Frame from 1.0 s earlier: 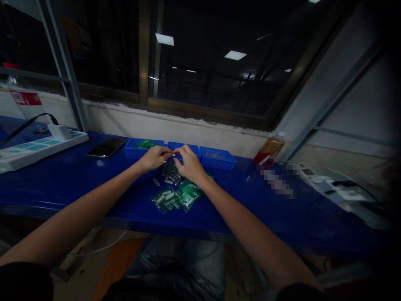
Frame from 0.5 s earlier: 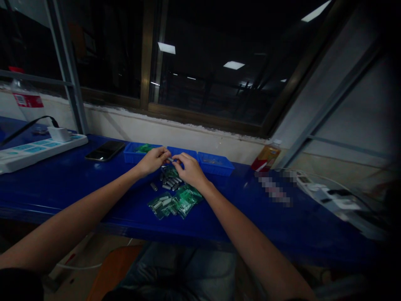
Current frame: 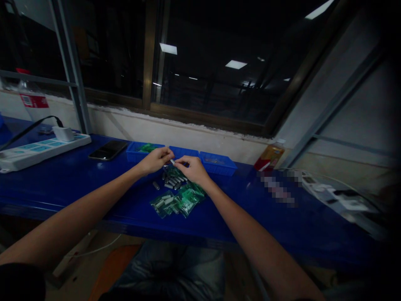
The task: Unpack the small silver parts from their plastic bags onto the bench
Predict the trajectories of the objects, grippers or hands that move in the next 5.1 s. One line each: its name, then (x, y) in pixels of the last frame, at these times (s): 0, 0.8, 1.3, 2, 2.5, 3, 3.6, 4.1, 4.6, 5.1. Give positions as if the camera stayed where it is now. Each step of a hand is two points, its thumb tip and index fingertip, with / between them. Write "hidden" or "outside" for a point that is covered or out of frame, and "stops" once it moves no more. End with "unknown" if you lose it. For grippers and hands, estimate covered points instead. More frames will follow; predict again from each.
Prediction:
small silver metal part: (172, 161) (176, 157) (175, 159) (177, 157) (202, 155) hidden hidden hidden hidden hidden
left hand: (174, 155)/(173, 158) (174, 156)/(180, 151) (176, 153)/(175, 154) (174, 158)/(175, 154) (162, 172)/(165, 170) (171, 162)/(173, 164) (173, 154)/(175, 157) (173, 158)/(179, 156) (175, 158)/(177, 160) (175, 161)/(176, 163)
right hand: (175, 163)/(173, 164) (178, 159)/(177, 160) (177, 158)/(177, 161) (177, 157)/(178, 161) (199, 155)/(199, 156) (194, 154)/(193, 156) (177, 161)/(176, 160) (181, 157)/(179, 161) (180, 159)/(180, 156) (179, 154)/(181, 165)

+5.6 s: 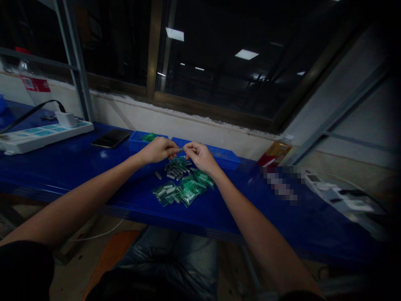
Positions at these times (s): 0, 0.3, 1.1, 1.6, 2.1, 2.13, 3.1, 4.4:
left hand: (178, 150)/(177, 156) (177, 151)/(181, 152) (177, 149)/(179, 151) (178, 152)/(179, 151) (180, 154)/(183, 148) (180, 155)/(183, 148) (164, 172)/(165, 166) (175, 149)/(178, 147)
right hand: (183, 148)/(183, 151) (184, 144)/(184, 156) (183, 145)/(183, 151) (183, 145)/(183, 156) (186, 140)/(183, 152) (186, 141)/(183, 153) (195, 146)/(195, 150) (179, 149)/(178, 151)

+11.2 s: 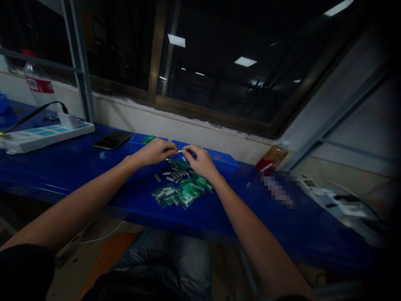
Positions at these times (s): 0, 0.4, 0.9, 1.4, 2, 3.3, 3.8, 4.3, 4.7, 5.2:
small silver metal part: (167, 173) (167, 173) (167, 173) (167, 173) (167, 173) (179, 153) stops
right hand: (183, 152)/(181, 151) (183, 150)/(182, 156) (182, 149)/(184, 162) (181, 152)/(181, 154) (180, 153)/(180, 153) (179, 156)/(178, 152) (183, 149)/(183, 157) (185, 148)/(182, 155) (180, 154)/(178, 158) (181, 154)/(179, 151)

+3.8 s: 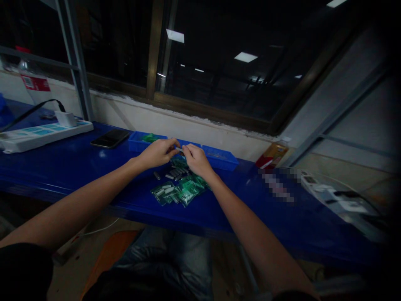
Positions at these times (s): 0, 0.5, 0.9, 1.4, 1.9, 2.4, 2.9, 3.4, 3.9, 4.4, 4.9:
small silver metal part: (180, 150) (181, 147) (179, 148) (179, 148) (181, 148) (179, 150) (179, 151) (179, 151) (180, 147) (204, 146) hidden
left hand: (178, 151)/(179, 149) (177, 149)/(179, 146) (177, 148)/(178, 147) (177, 145)/(177, 147) (178, 147)/(179, 146) (177, 151)/(180, 151) (177, 150)/(174, 157) (179, 147)/(174, 155) (177, 148)/(177, 153) (176, 160)/(175, 154) (170, 178)/(169, 176)
right hand: (182, 147)/(182, 155) (184, 146)/(182, 153) (179, 152)/(178, 156) (181, 151)/(179, 149) (181, 150)/(179, 155) (180, 152)/(179, 158) (180, 154)/(178, 151) (180, 153)/(180, 155) (179, 152)/(178, 148) (203, 147)/(204, 150) (199, 148)/(199, 150)

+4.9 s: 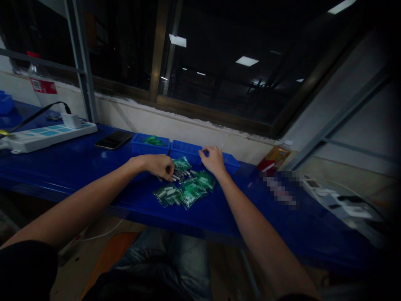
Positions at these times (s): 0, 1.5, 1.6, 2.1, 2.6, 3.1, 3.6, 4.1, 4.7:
small silver metal part: (175, 177) (180, 152) (180, 153) (181, 156) (181, 155) (181, 155) (180, 152) (178, 149) (181, 149)
left hand: (171, 180)/(170, 178) (177, 154)/(177, 157) (177, 154)/(177, 156) (179, 158)/(179, 155) (179, 157)/(179, 155) (178, 156)/(179, 154) (178, 153)/(178, 157) (179, 152)/(178, 153) (180, 152)/(182, 148)
right hand: (200, 151)/(200, 152) (181, 153)/(181, 154) (182, 151)/(182, 158) (183, 150)/(185, 164) (184, 149)/(183, 163) (183, 151)/(184, 161) (182, 153)/(181, 157) (181, 154)/(180, 150) (185, 150)/(183, 157)

